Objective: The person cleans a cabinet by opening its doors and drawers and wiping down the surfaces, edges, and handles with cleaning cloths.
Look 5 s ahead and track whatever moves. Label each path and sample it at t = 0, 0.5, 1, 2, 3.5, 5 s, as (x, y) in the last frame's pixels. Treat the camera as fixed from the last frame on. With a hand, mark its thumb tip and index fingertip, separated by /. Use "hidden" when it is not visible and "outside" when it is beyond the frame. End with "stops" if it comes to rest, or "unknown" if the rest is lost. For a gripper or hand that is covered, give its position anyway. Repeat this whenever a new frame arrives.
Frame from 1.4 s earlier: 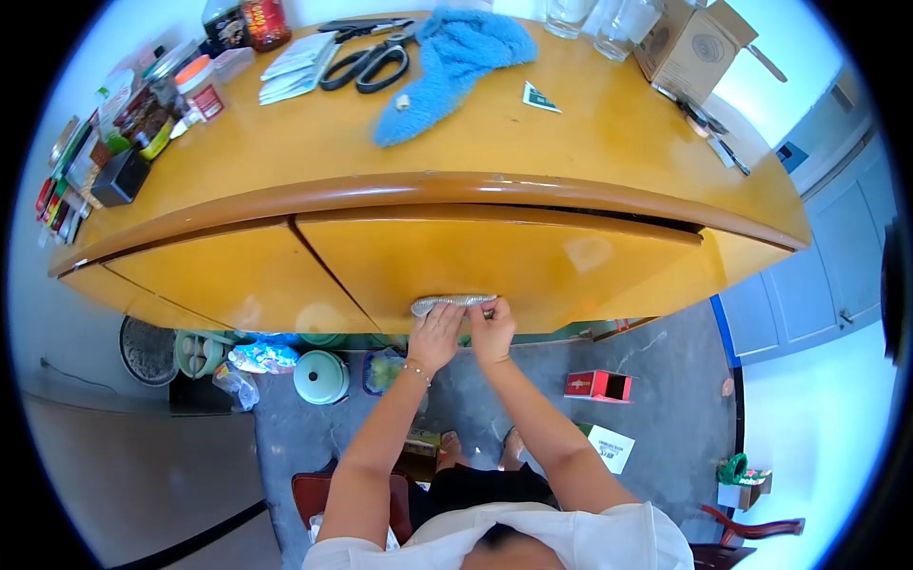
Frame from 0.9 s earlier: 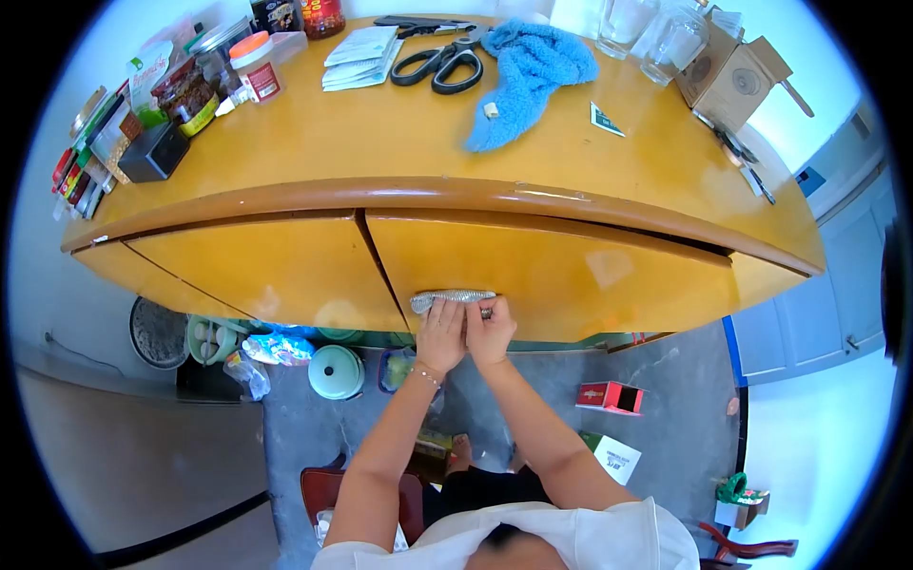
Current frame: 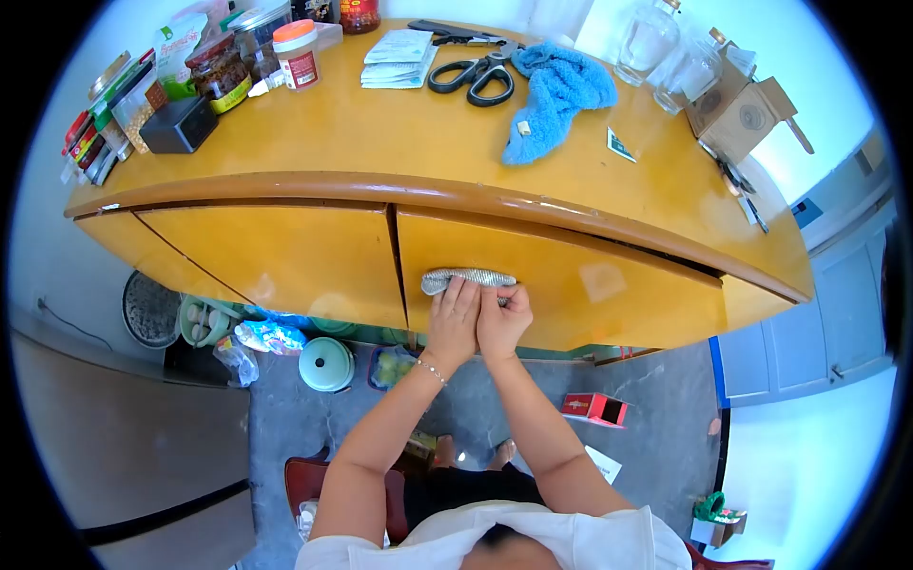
silver-gray cleaning cloth: (466, 279) (475, 256) (475, 257) (478, 262) (424, 228) (423, 259)
left hand: (480, 309)/(480, 280) (490, 296)/(490, 265) (489, 297)/(487, 265) (493, 303)/(493, 270) (459, 272)/(441, 234) (461, 291)/(433, 257)
right hand: (488, 280)/(493, 292) (500, 261)/(504, 276) (499, 266)/(503, 280) (502, 270)/(505, 282) (443, 247)/(454, 257) (453, 287)/(443, 261)

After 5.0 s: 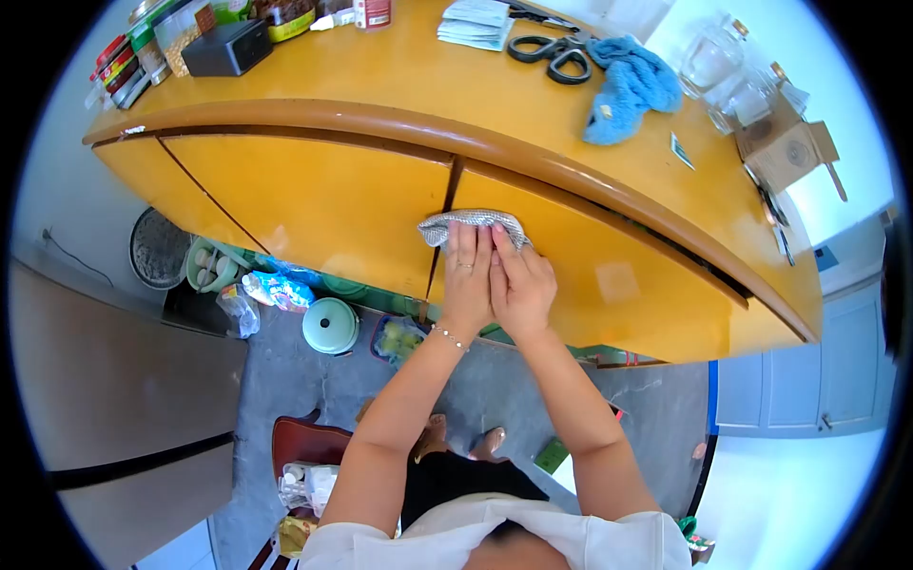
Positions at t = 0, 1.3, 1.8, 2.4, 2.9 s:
silver-gray cleaning cloth: (472, 225) (467, 279) (472, 263) (475, 295) (486, 361)
left hand: (504, 266)/(483, 226) (480, 308)/(479, 283) (486, 293)/(484, 265) (471, 308)/(471, 285) (466, 358)/(460, 351)
right hand: (499, 260)/(496, 231) (483, 308)/(482, 280) (484, 294)/(487, 263) (500, 323)/(501, 309) (522, 330)/(516, 333)

